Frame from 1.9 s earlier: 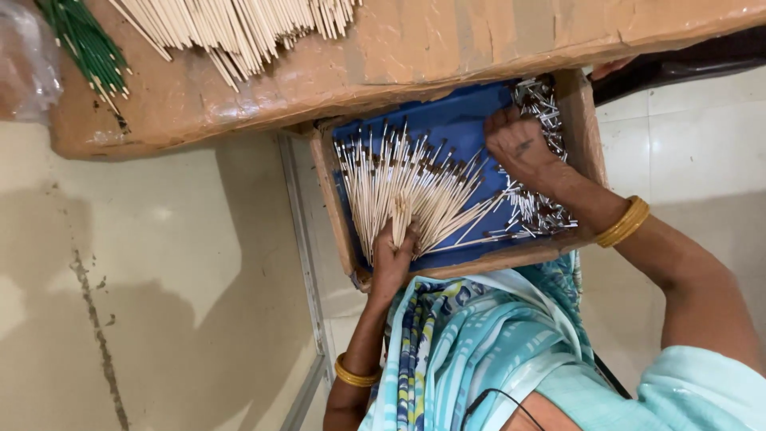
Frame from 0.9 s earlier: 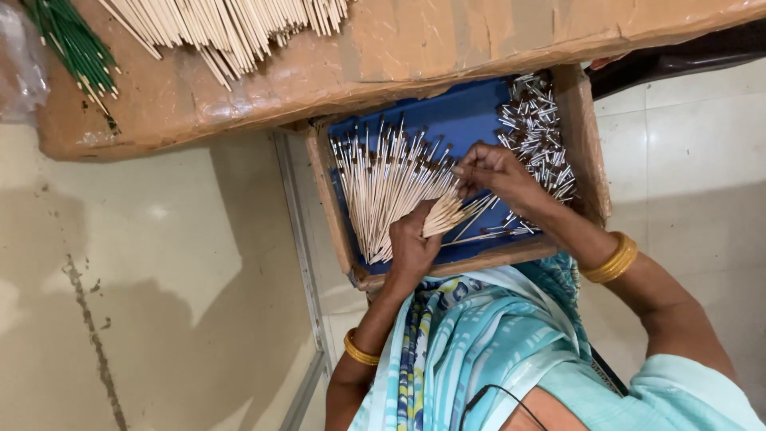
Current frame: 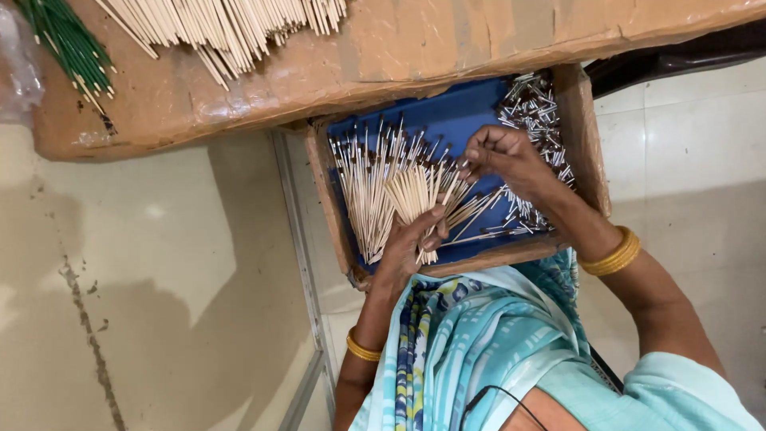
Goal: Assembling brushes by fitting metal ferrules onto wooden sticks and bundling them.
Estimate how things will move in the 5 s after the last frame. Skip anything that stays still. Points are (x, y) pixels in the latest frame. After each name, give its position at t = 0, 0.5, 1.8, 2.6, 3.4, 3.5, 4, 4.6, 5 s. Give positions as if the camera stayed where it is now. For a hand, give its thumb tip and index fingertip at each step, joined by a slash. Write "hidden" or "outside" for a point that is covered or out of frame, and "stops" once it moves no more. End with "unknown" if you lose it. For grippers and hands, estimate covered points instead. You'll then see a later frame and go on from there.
bundle of wooden sticks: (416, 206) (419, 208) (397, 204) (443, 218) (398, 211) (403, 208) (433, 218) (396, 209) (412, 207)
metal ferrule with bristles: hidden hidden hidden hidden (447, 141) (450, 161) (452, 178) hidden hidden
left hand: (439, 209)/(445, 198) (442, 214)/(448, 202) (418, 209)/(417, 195) (444, 216)/(448, 190) (420, 212)/(423, 204) (423, 210)/(430, 197) (432, 221)/(430, 200) (419, 211)/(421, 217) (433, 211)/(441, 198)
right hand: (472, 150)/(470, 154) (478, 157)/(476, 163) (496, 108)/(498, 99) (465, 158)/(472, 162) (454, 135)/(458, 134) (455, 147)/(454, 150) (454, 162)/(458, 170) (472, 113)/(475, 108) (467, 151)/(469, 157)

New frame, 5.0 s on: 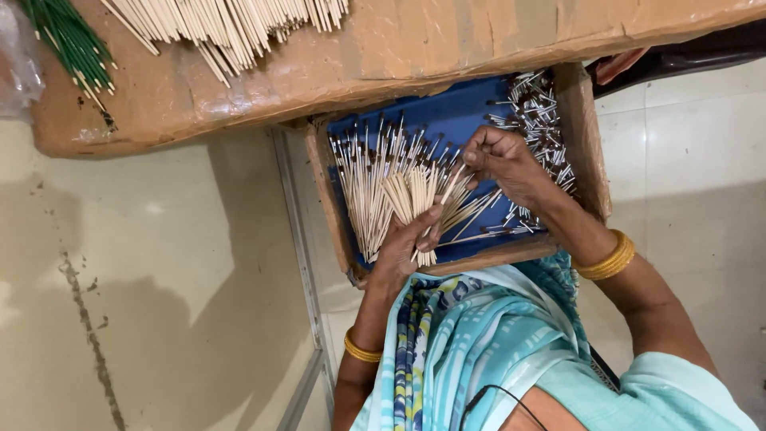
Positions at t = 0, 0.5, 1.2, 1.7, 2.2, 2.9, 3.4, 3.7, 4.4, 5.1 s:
bundle of wooden sticks: (414, 207) (423, 221) (404, 209) (415, 206) (419, 205) (426, 209) (374, 203) (377, 199) (378, 194) (369, 207)
metal ferrule with bristles: hidden hidden hidden (470, 159) (472, 163) (463, 176) hidden hidden hidden hidden
left hand: (435, 211)/(443, 199) (419, 221)/(423, 208) (427, 210)/(428, 218) (440, 208)/(445, 199) (444, 208)/(447, 199) (445, 210)/(448, 198) (392, 199)/(403, 196) (394, 198)/(403, 196) (394, 197)/(404, 194) (385, 205)/(389, 201)
right hand: (469, 152)/(471, 157) (466, 157)/(466, 159) (492, 112)/(492, 104) (477, 165)/(473, 153) (482, 155)/(476, 156) (470, 161)/(471, 168) outside/(467, 426) outside unknown

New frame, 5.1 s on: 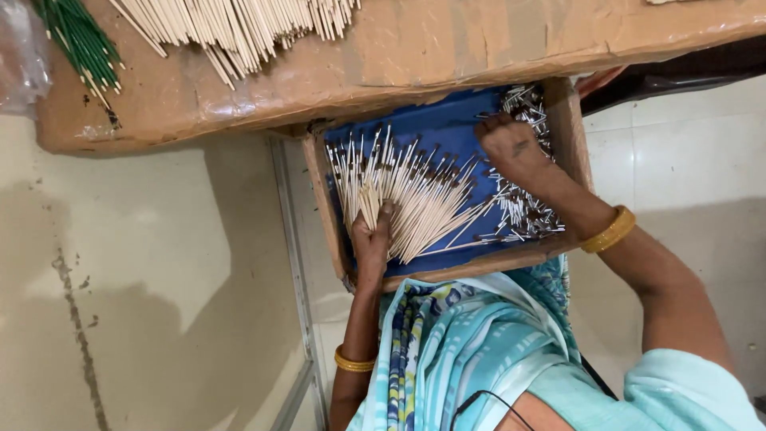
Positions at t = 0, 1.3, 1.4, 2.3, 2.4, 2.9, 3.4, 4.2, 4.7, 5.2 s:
bundle of wooden sticks: (371, 207) (441, 231) (427, 229) (419, 217) (418, 218) (406, 224) (401, 213) (416, 218) (398, 209) (419, 209)
left hand: (387, 206)/(390, 203) (433, 232)/(442, 209) (421, 232)/(428, 210) (437, 219)/(447, 212) (438, 221)/(445, 214) (413, 223)/(414, 213) (424, 217)/(427, 203) (415, 220)/(416, 210) (424, 211)/(422, 199) (442, 212)/(450, 204)
right hand: (488, 141)/(480, 132) (467, 175)/(470, 179) (461, 173)/(464, 173) (479, 167)/(473, 170) (477, 171)/(472, 173) (470, 146)/(473, 146) (466, 146)/(466, 145) (470, 156)/(470, 157) (490, 123)/(496, 116) (483, 160)/(478, 166)

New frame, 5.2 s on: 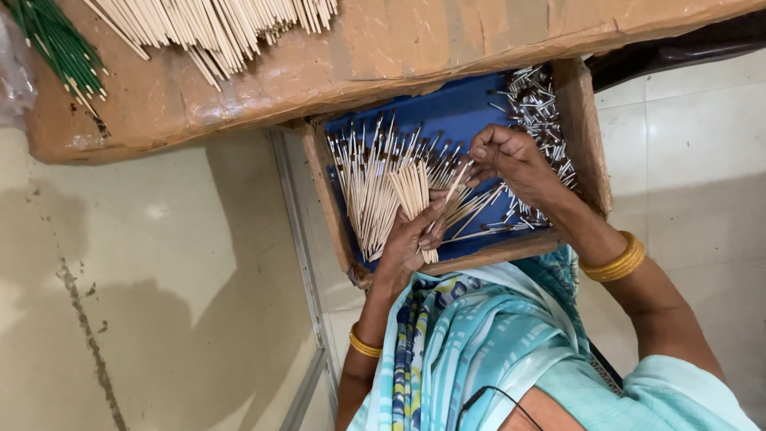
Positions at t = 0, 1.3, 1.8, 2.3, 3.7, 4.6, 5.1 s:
bundle of wooden sticks: (415, 204) (394, 216) (411, 207) (418, 210) (430, 214) (436, 212) (426, 207)
left hand: (439, 205)/(447, 195) (406, 222)/(410, 214) (434, 212)/(440, 198) (447, 214)/(450, 200) (441, 224)/(447, 224) (442, 219)/(444, 217) (431, 213)/(436, 206)
right hand: (480, 147)/(475, 154) (490, 121)/(499, 123) (477, 152)/(475, 156) (468, 170)/(471, 174) (498, 217)/(491, 208) (494, 202)/(484, 194) (498, 153)/(490, 140)

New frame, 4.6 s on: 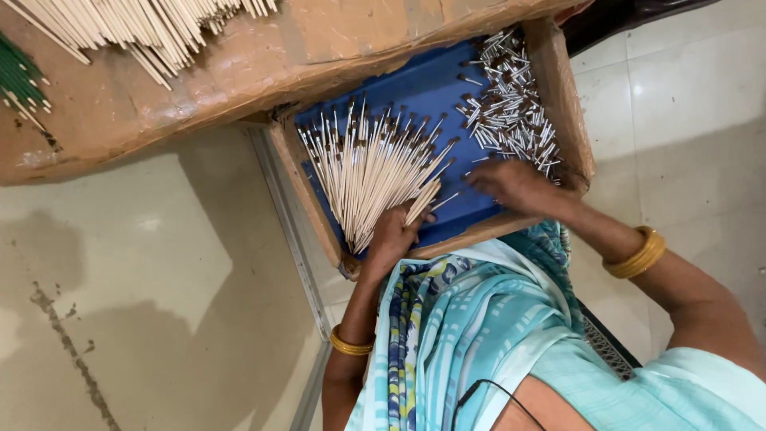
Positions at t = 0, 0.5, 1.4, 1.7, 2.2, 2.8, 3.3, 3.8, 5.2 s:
bundle of wooden sticks: (421, 204) (411, 199) (385, 192) (379, 193) (401, 195) (392, 211) (392, 199) (399, 202) (400, 205)
left hand: (428, 211)/(430, 208) (416, 205)/(421, 198) (399, 198)/(404, 199) (407, 198)/(407, 182) (424, 194)/(439, 185) (399, 213)/(400, 200) (410, 201)/(418, 184) (418, 206)/(428, 194) (417, 209)/(430, 196)
right hand: (479, 189)/(469, 182) (480, 139)/(471, 126) (455, 92)/(455, 89) (464, 81)/(462, 70) (464, 132)/(464, 137) (461, 120)/(455, 110) (446, 136)/(446, 138) (456, 146)/(459, 150) (450, 161)/(450, 159)

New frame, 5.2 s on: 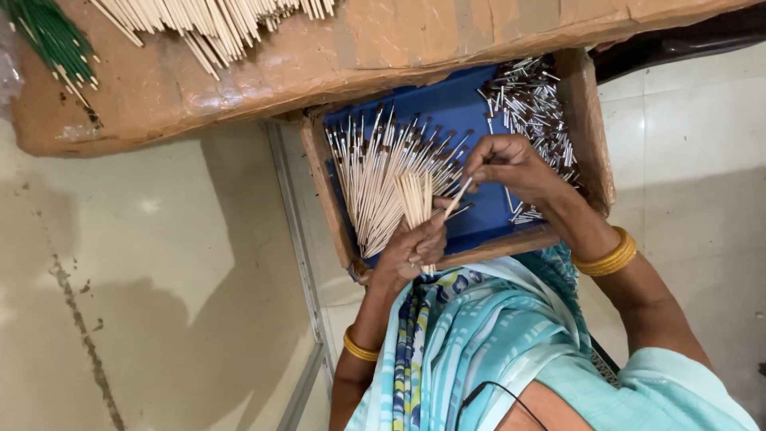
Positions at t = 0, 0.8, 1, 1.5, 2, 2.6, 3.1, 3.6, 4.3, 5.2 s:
bundle of wooden sticks: (419, 211) (394, 210) (408, 214) (408, 212) (412, 202) (447, 215) (394, 210) (412, 208) (401, 217) (417, 202)
thin wooden brush: (507, 198) (489, 167) (449, 186) hidden hidden hidden hidden hidden hidden hidden
left hand: (436, 216)/(449, 204) (406, 211)/(409, 197) (419, 218)/(423, 203) (411, 223)/(415, 212) (435, 206)/(445, 196) (443, 219)/(443, 194) (408, 217)/(417, 210) (434, 212)/(444, 200) (415, 217)/(418, 208) (443, 208)/(447, 195)
right hand: (471, 171)/(472, 169) (485, 176)/(493, 174) (456, 180)/(453, 182) (487, 98)/(496, 101) (476, 148)/(472, 154) (463, 167)/(465, 173) (479, 131)/(482, 118) (476, 158)/(476, 162) (491, 120)/(494, 117) (466, 163)/(466, 166)

